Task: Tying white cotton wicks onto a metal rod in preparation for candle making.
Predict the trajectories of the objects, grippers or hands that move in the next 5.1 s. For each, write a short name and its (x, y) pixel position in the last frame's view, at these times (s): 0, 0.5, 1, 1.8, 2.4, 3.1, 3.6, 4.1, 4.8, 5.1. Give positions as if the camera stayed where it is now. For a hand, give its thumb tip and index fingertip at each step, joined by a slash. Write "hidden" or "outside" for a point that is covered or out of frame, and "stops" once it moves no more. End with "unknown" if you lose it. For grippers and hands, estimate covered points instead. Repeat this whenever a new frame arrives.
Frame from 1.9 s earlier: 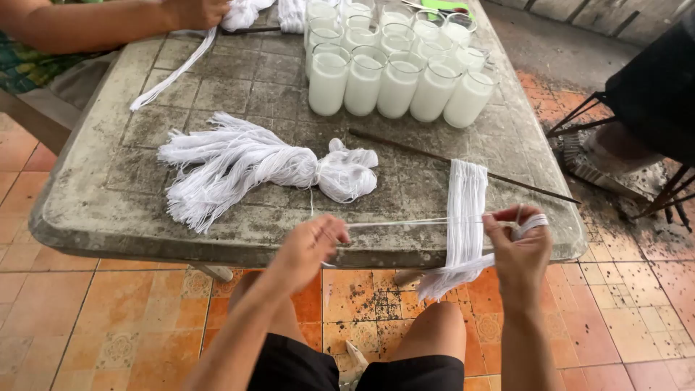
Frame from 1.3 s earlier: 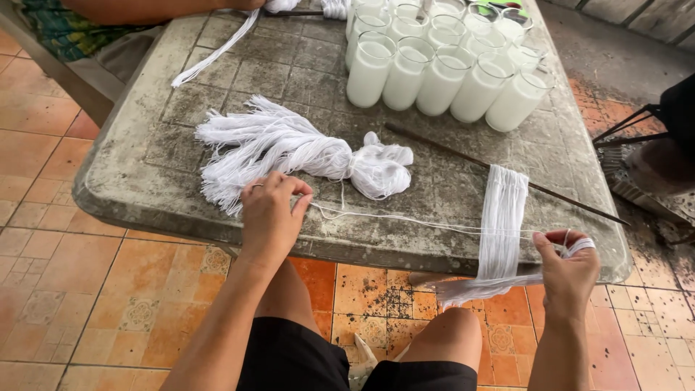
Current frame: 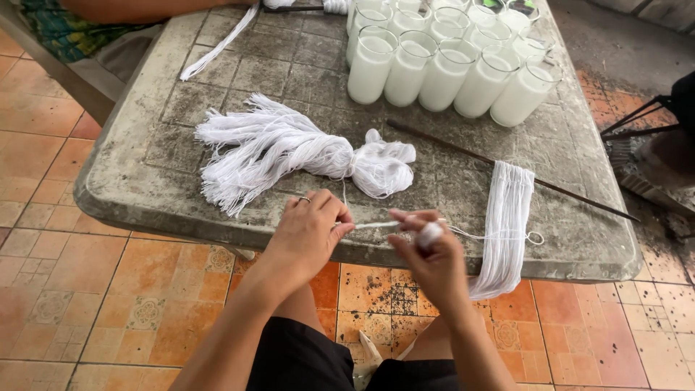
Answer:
thin bunch of knotted white wicks: (428, 234) (408, 240) (410, 249) (409, 249) (443, 253) (531, 261) (520, 264) (512, 268) (568, 279) (492, 271)
single white cotton wick: (456, 230) (449, 239) (456, 244) (459, 245) (399, 239) (428, 222) (428, 214) (418, 214) (315, 263) (324, 296)
left hand: (353, 227)/(344, 230) (346, 231)/(348, 233) (375, 235)/(374, 240) (371, 232)/(369, 237) (376, 257)/(386, 267) (280, 220)/(291, 234) (288, 210)/(287, 206) (278, 203)/(277, 198) (294, 198)/(294, 193) (369, 236)/(368, 232)
right hand: (388, 238)/(392, 229) (374, 241)/(373, 243) (377, 250)/(378, 254) (375, 251)/(375, 257) (431, 222)/(434, 225) (557, 216)/(559, 223) (551, 221)/(556, 230) (538, 226)/(545, 235) (639, 272)/(639, 278) (506, 249)/(478, 243)

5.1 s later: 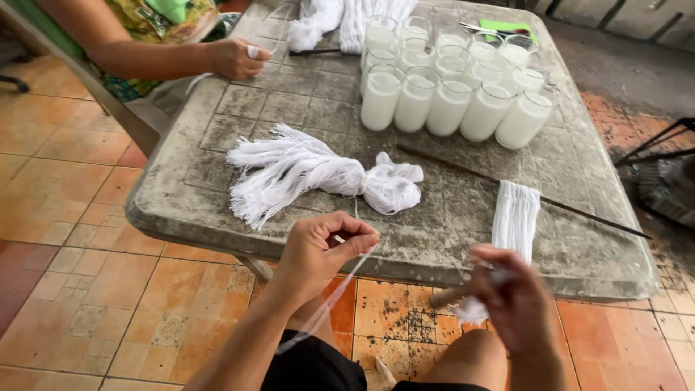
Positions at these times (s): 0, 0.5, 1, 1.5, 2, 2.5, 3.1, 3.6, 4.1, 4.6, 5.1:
thin bunch of knotted white wicks: (494, 280) (418, 243) (441, 250) (463, 260) (470, 267) (468, 269) (465, 266) (452, 261) (447, 262) (444, 267) (444, 272)
single white cotton wick: (335, 296) (384, 264) (386, 267) (388, 264) (414, 273) (421, 266) (413, 270) (411, 264) (413, 271) (406, 264) (399, 265)
left hand: (375, 243)/(375, 240) (376, 249)/(372, 246) (398, 271)/(393, 265) (406, 265)/(413, 275) (412, 257)/(409, 262) (410, 273)/(413, 272) (411, 269)/(408, 272) (399, 266)/(403, 244) (403, 265)/(402, 273) (395, 250)/(390, 256) (391, 248)/(389, 252)
right hand: (506, 259)/(480, 253) (378, 254)/(381, 259) (394, 266)/(392, 262) (428, 266)/(431, 262) (424, 276)/(439, 266) (424, 274)/(439, 266) (428, 265)/(432, 261) (421, 263)/(421, 259) (426, 262)/(420, 260) (417, 275)/(411, 267) (409, 274)/(407, 275)

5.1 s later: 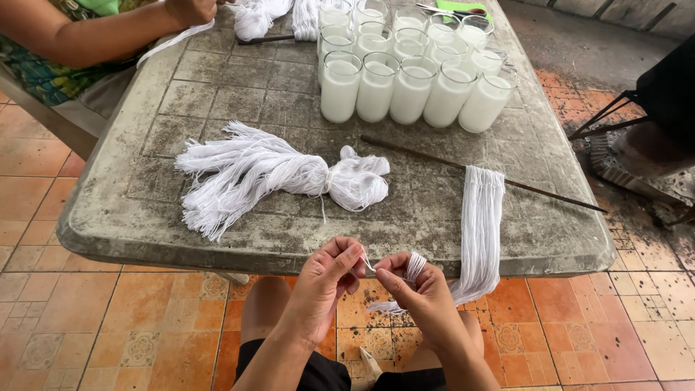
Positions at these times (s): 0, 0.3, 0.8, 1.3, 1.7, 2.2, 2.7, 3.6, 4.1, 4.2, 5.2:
thin bunch of knotted white wicks: (415, 267) (417, 267) (418, 271) (431, 270) (427, 266) (428, 264) (421, 272) (428, 276) (436, 280) (445, 278) (419, 301)
single white cotton wick: (369, 265) (372, 265) (376, 262) (394, 250) (387, 259) (389, 274) (382, 270) (389, 284) (404, 292) (409, 289) hidden
left hand: (359, 249)/(358, 253) (364, 255)/(363, 260) (361, 248)/(367, 253) (395, 275)/(387, 282) (375, 272)/(371, 278) (387, 288)/(379, 255) (371, 270)/(370, 277) (382, 283)/(378, 285) (397, 302)/(394, 300) (400, 305)/(396, 304) (417, 327)/(418, 318)
right hand: (380, 273)/(379, 273) (387, 267)/(374, 269) (382, 277)/(379, 281) (397, 267)/(397, 267) (405, 262)/(403, 261) (407, 264)/(402, 264) (393, 272)/(393, 274) (401, 288)/(403, 291) (403, 291)/(410, 301) (410, 283)/(415, 290) (422, 284)/(387, 279)

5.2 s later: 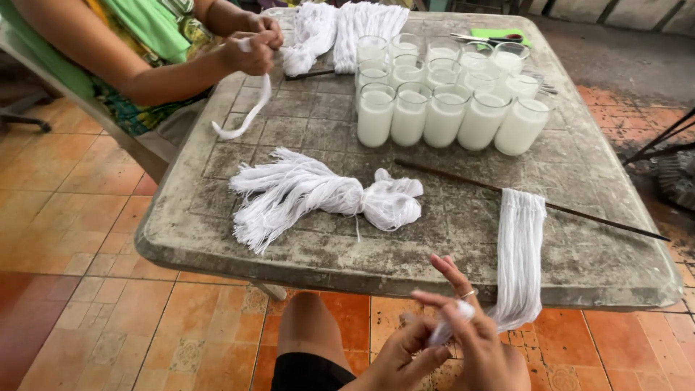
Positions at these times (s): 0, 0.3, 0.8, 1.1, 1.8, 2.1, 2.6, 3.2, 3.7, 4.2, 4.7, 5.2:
thin bunch of knotted white wicks: (447, 324) (468, 329) (458, 307) (427, 312) (449, 288) (469, 329) (540, 337) (546, 305) (570, 315) (552, 311) (528, 266) (421, 279)
single white cotton wick: hidden hidden hidden hidden (439, 232) (443, 278) (483, 319) (432, 247) (467, 285) (459, 272) (430, 261) (466, 272)
left hand: (445, 351)/(448, 343) (401, 353)/(398, 368) (347, 251)/(344, 227) (381, 203)/(376, 204) (391, 209)/(397, 192) (392, 214)/(398, 194) (495, 355)/(534, 322) (338, 244)/(334, 252) (329, 251)/(328, 247) (393, 281)/(406, 304) (365, 253)/(362, 255) (383, 267)/(376, 284)
right hand: (449, 306)/(415, 299) (536, 288)/(496, 279) (552, 268)/(525, 266) (438, 247)/(424, 244) (487, 243)/(481, 245) (537, 299)/(538, 298) (485, 340)/(479, 321) (540, 254)/(541, 254) (563, 263)/(569, 267) (533, 269)/(539, 262) (487, 260)/(506, 292) (389, 285)/(388, 285)

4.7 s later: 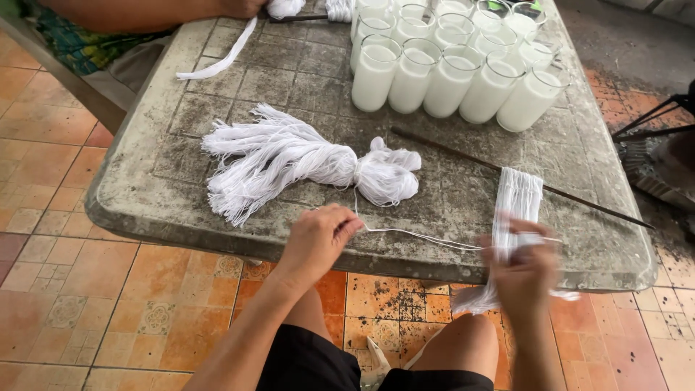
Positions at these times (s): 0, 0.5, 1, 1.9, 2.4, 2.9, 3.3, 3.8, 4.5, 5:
thin bunch of knotted white wicks: (529, 248) (418, 257) (443, 267) (440, 277) (454, 283) (431, 278) (436, 275) (441, 280) (622, 322) (596, 342)
single white cotton wick: (429, 238) (470, 253) (483, 252) (481, 256) (486, 255) (480, 257) (483, 259) (483, 261) (482, 273) (486, 302)
left hand: (360, 226)/(356, 227) (384, 244)/(374, 261) (361, 242)/(357, 257) (407, 259)/(400, 264) (405, 285)/(409, 266) (403, 284)/(404, 289) (404, 289)/(408, 289) (406, 292)/(408, 295) (344, 268)/(348, 266) (374, 264)/(373, 263)
right hand: (487, 239)/(503, 272) (385, 261)/(384, 261) (410, 260)/(402, 259) (405, 275)/(398, 271) (413, 275)/(411, 270) (405, 279)/(400, 274) (402, 274)/(401, 274) (402, 283)/(401, 283) (608, 275)/(622, 292) (657, 289)/(666, 311)

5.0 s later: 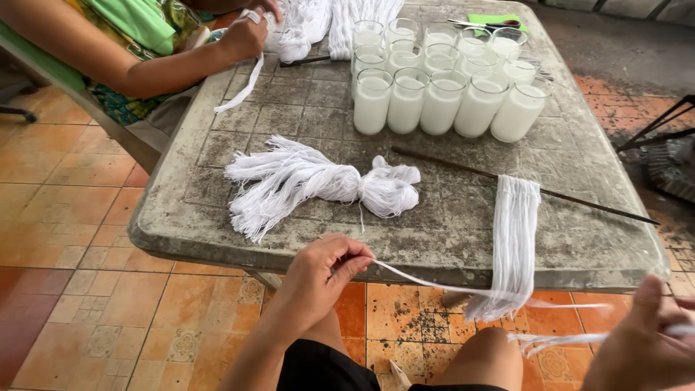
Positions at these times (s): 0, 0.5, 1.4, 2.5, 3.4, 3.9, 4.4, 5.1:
thin bunch of knotted white wicks: (603, 337) (411, 244) (434, 264) (439, 270) (419, 270) (428, 280) (432, 278) (443, 292)
single white cotton wick: (472, 290) (366, 293) (359, 271) (397, 279) (386, 270) (386, 270) (394, 276) (400, 278)
left hand: (370, 262)/(369, 262) (372, 270)/(372, 264) (384, 269)/(385, 263) (395, 268)/(392, 272) (380, 267)/(385, 269) (371, 262)/(373, 268) (378, 263)/(382, 271) (386, 270)/(390, 278)
right hand: (655, 277)/(667, 299) (374, 277)/(376, 251) (396, 274)/(401, 275) (403, 278)/(413, 277) (412, 265)/(386, 275) (401, 280)/(394, 282) (409, 281)/(408, 285) (410, 287)/(403, 287)

